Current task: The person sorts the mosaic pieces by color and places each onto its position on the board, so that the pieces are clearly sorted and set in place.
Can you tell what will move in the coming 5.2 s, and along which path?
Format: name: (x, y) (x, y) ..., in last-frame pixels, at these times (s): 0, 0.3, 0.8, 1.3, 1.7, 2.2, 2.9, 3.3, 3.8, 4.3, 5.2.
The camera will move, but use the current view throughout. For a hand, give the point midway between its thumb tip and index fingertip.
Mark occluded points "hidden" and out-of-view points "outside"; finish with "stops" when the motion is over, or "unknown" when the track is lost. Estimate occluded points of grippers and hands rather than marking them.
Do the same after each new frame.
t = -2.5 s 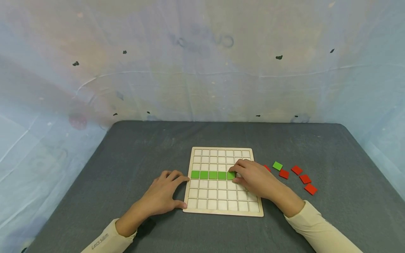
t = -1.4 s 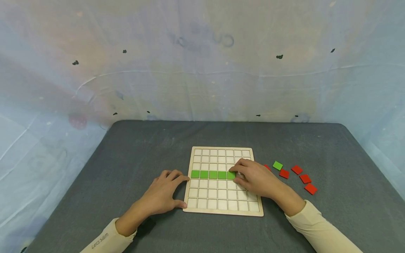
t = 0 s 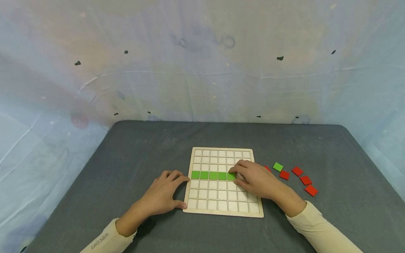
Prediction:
green square tile: (278, 167) (278, 167) (278, 167) (278, 167) (278, 167) (278, 171) (277, 176) stops
right hand: (229, 179) (233, 175) (262, 169) (272, 168) (273, 169) (273, 172) (273, 178) stops

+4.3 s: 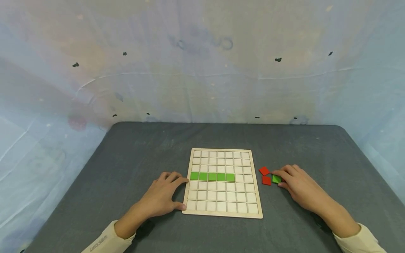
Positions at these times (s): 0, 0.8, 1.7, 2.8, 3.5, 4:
green square tile: (277, 179) (276, 179) (274, 179) (269, 178) (263, 179) (258, 179)
right hand: (273, 180) (272, 180) (271, 181) (265, 181) (259, 181) (254, 181)

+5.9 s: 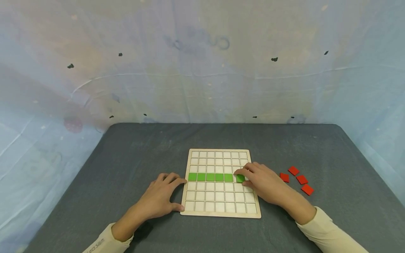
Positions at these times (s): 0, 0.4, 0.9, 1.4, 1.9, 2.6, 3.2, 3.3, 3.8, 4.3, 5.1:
red square tile: (302, 180) (302, 180) (302, 180) (302, 180) (302, 180) (302, 180) (302, 180) (302, 181) (294, 182) stops
right hand: (237, 181) (235, 180) (236, 180) (236, 180) (235, 180) (247, 180) (298, 187) (298, 187) (291, 187) (295, 188) (306, 189)

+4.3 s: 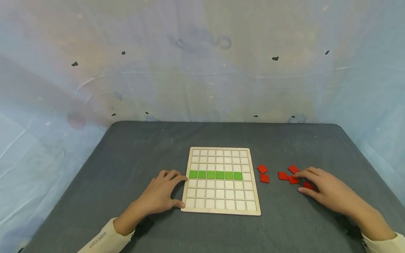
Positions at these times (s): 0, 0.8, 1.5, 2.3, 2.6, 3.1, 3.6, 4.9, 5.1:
red square tile: (308, 186) (308, 185) (306, 181) (295, 183) (289, 185) (280, 183) (272, 182) (256, 185) (254, 185)
right hand: (294, 186) (305, 188) (304, 184) (293, 186) (286, 188) (278, 187) (269, 186) (253, 187) (251, 187)

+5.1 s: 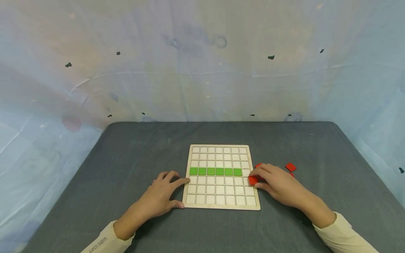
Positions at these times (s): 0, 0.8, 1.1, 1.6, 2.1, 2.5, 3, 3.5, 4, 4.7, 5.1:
red square tile: (253, 181) (226, 176) (215, 174) (206, 179) (198, 178) (194, 177) stops
right hand: (250, 183) (223, 180) (212, 178) (202, 181) (194, 180) (190, 180) (189, 182) (191, 182) (191, 182) (222, 177) (264, 174)

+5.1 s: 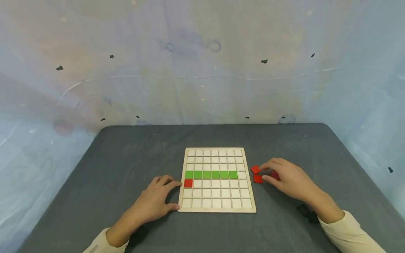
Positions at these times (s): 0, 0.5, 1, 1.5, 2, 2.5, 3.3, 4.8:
red square tile: (285, 179) (285, 179) (285, 179) (285, 179) (284, 179) (284, 178) (278, 179) (257, 180)
right hand: (259, 176) (282, 179) (282, 181) (282, 182) (282, 181) (281, 181) (274, 182) (252, 183)

